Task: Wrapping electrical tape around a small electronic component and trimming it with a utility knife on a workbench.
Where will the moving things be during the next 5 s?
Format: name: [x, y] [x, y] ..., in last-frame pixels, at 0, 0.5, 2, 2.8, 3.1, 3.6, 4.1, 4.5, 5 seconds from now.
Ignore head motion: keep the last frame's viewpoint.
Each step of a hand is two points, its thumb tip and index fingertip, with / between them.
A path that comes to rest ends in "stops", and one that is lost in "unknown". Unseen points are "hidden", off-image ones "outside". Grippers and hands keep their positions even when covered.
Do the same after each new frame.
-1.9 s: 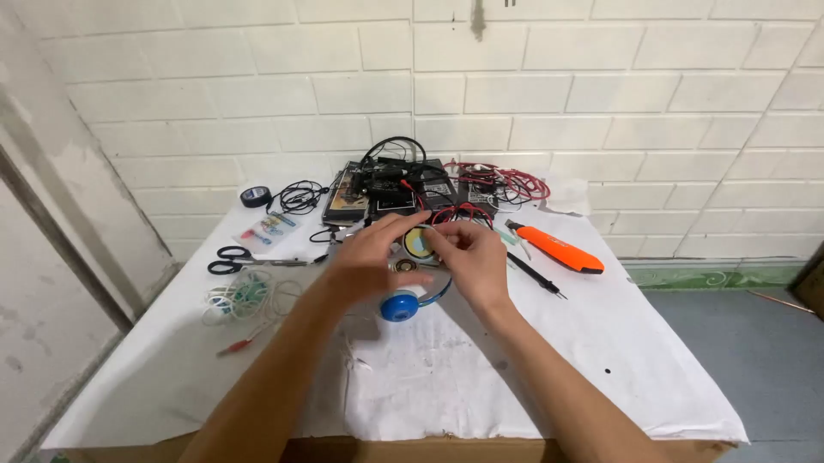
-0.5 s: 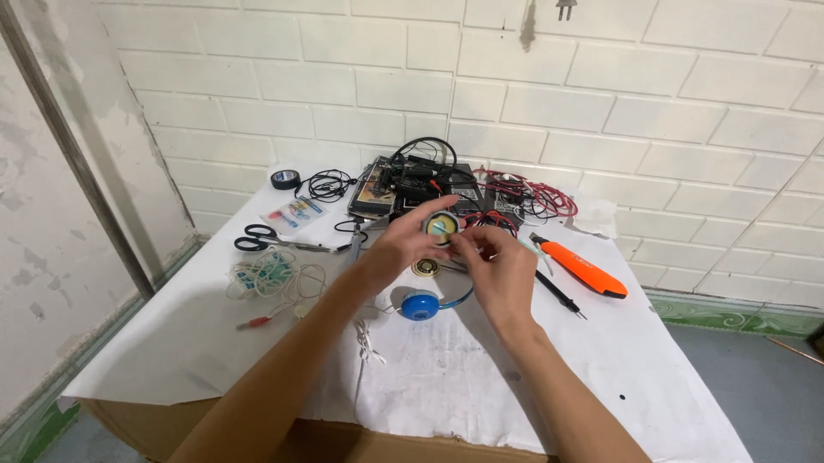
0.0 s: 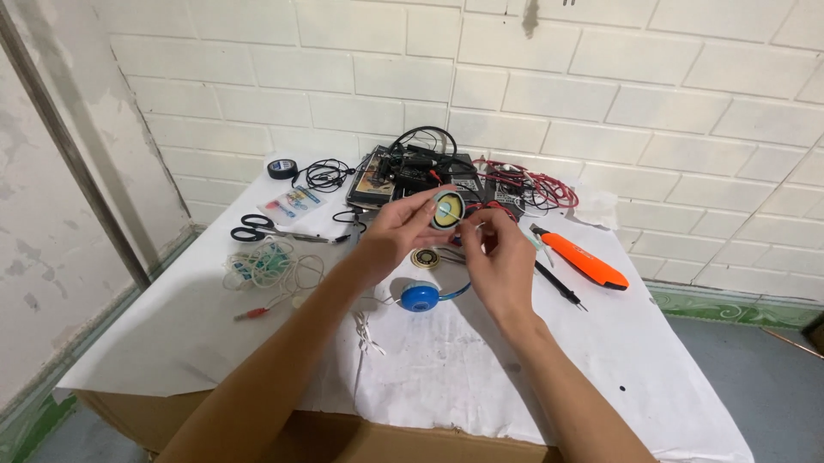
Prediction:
blue headphones with an open ear cup: [447, 211] [439, 209] [445, 228] [452, 225] [457, 223] [459, 241] [458, 236] [452, 229] [450, 228]
cotton swab: [460, 224] [448, 227] [454, 218] [479, 215] [485, 210] [475, 213] [482, 206] [478, 213] [459, 228]
left hand: [434, 204]/[452, 185] [425, 200]/[445, 178] [434, 220]/[453, 205] [450, 240]/[453, 204] [445, 231]/[458, 200] [457, 264]/[462, 209] [459, 257]/[475, 210] [447, 219]/[470, 205] [440, 217]/[467, 208]
right hand: [466, 225]/[467, 224] [458, 231]/[453, 220] [465, 224]/[466, 212] [480, 217]/[480, 220] [484, 215]/[485, 223] [467, 222]/[471, 223] [468, 216]/[466, 217] [472, 220]/[473, 227] [459, 227]/[462, 229]

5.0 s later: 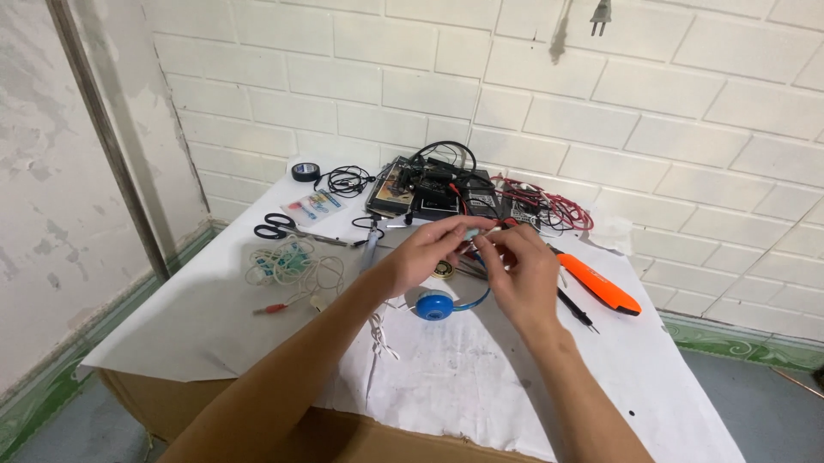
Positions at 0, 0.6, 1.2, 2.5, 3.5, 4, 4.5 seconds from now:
left hand: [461, 228]/[487, 222] [459, 219]/[490, 215] [460, 221]/[484, 213] [460, 223]/[465, 211] [461, 229]/[468, 216] [459, 228]/[473, 213] [461, 239]/[469, 221]

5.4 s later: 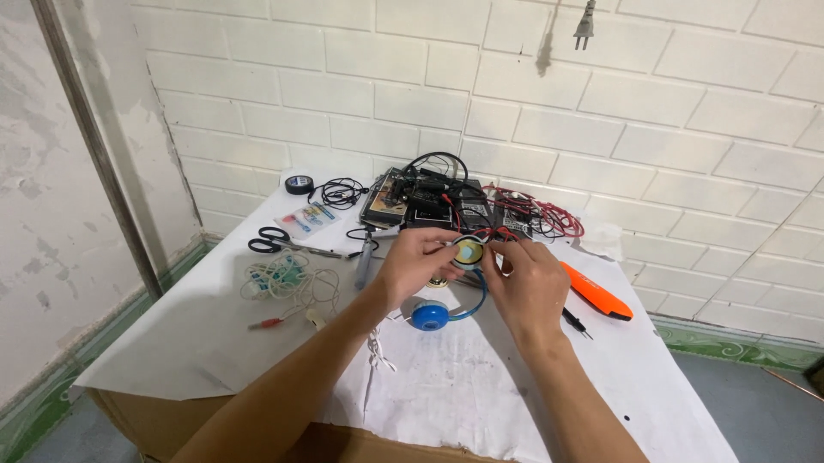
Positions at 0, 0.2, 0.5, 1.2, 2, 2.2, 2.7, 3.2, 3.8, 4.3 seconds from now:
blue headphones with an open ear cup: [467, 251] [463, 248] [467, 233] [465, 240] [463, 248] [459, 255] [467, 237] [471, 242] [472, 258] [469, 244]
cotton swab: [487, 243] [475, 251] [460, 246] [471, 248] [470, 246] [469, 259] [466, 242] [472, 241] [472, 245] [474, 238]
left hand: [455, 250]/[460, 236] [454, 241]/[455, 227] [451, 235]/[455, 214] [453, 230]/[457, 213] [451, 236]/[465, 224] [450, 240]/[463, 229] [455, 229]/[467, 212] [460, 240]/[477, 214] [465, 249]/[473, 222] [458, 241]/[470, 219]
right hand: [492, 249]/[493, 250] [479, 256]/[478, 253] [467, 259]/[463, 244] [478, 252]/[470, 240] [479, 255]/[470, 244] [472, 261]/[461, 255] [475, 251]/[467, 237] [484, 250]/[475, 240] [490, 249]/[471, 245] [490, 245]/[476, 236]

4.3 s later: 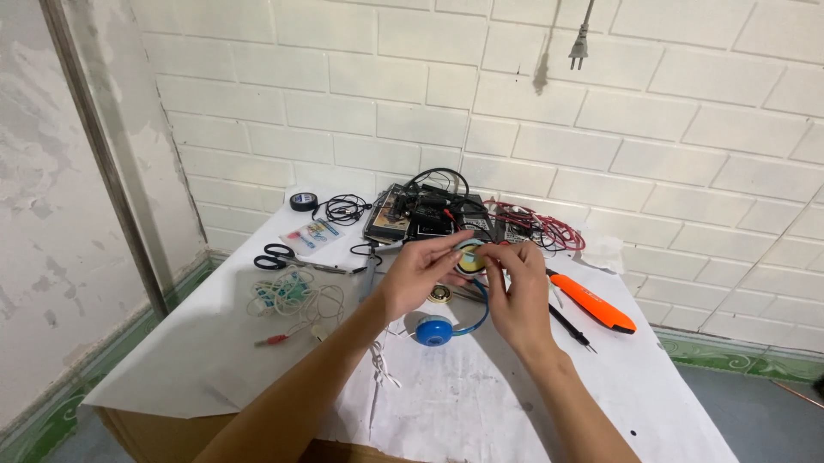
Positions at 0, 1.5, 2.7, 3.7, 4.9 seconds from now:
blue headphones with an open ear cup: [471, 258] [469, 260] [471, 270] [476, 271] [449, 253]
cotton swab: [476, 252] [488, 239] [480, 248] [491, 256] [533, 249]
left hand: [461, 255]/[471, 234] [465, 254]/[468, 242] [460, 277]/[466, 259] [462, 265]/[468, 252] [437, 256]/[437, 253]
right hand: [492, 259]/[478, 250] [489, 254]/[482, 251] [470, 268]/[477, 267] [474, 268]/[485, 271] [525, 247]/[517, 229]

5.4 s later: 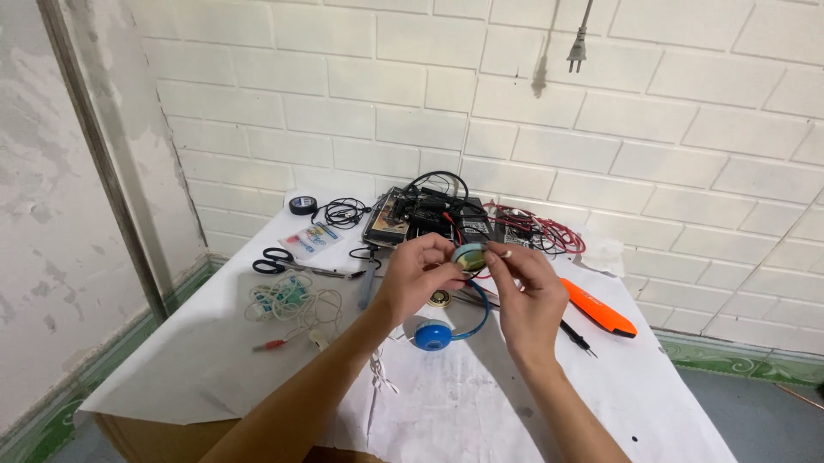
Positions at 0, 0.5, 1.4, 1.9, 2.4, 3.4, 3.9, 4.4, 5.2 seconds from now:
cotton swab: [500, 253] [498, 248] [484, 254] [487, 255] [492, 255] [493, 253] [482, 251] [487, 255] [487, 256]
left hand: [464, 270]/[463, 259] [474, 275]/[475, 254] [469, 269]/[475, 249] [469, 274]/[476, 249] [465, 262]/[476, 246] [459, 255]/[474, 238] [475, 277]/[478, 242] [474, 273]/[481, 247] [472, 272]/[482, 250]
right hand: [490, 257]/[494, 243] [487, 257]/[491, 244] [488, 260]/[490, 246] [476, 266]/[476, 256] [488, 256]/[481, 255] [486, 258]/[480, 254] [467, 276]/[470, 264] stops

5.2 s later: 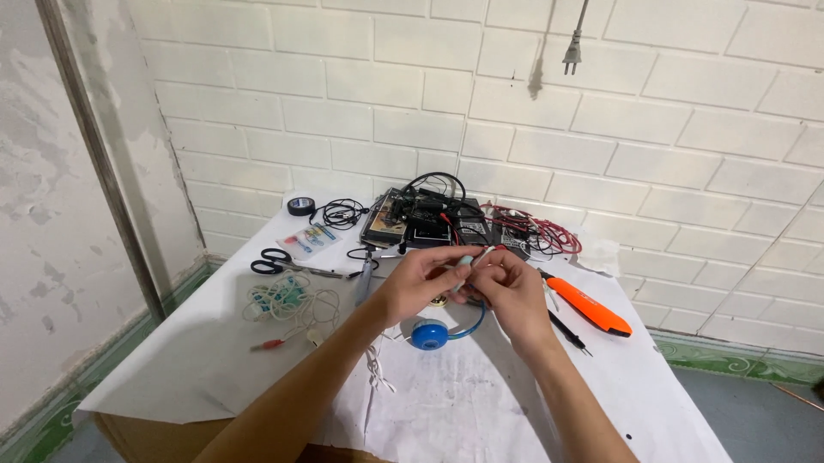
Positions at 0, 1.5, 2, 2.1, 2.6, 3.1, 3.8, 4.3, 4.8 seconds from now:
blue headphones with an open ear cup: [462, 271] [437, 265] [431, 250] [430, 248] [459, 259] [455, 261] [453, 268] [449, 267] [455, 271]
cotton swab: [484, 256] [506, 254] [513, 250] [509, 253] hidden hidden hidden hidden hidden
left hand: [469, 272]/[479, 250] [448, 256]/[461, 251] [426, 239]/[439, 222] [425, 250]/[439, 221] [456, 268]/[463, 236] [449, 266]/[453, 250] [443, 269]/[446, 259] [443, 274]/[450, 252] [448, 271]/[453, 257]
right hand: [468, 276]/[467, 268] [488, 252]/[488, 252] [511, 254]/[519, 250] [501, 260]/[519, 245] [466, 271]/[464, 273] [457, 278]/[463, 285] [455, 280]/[460, 263] [554, 295]/[556, 291] [548, 275]/[538, 291]

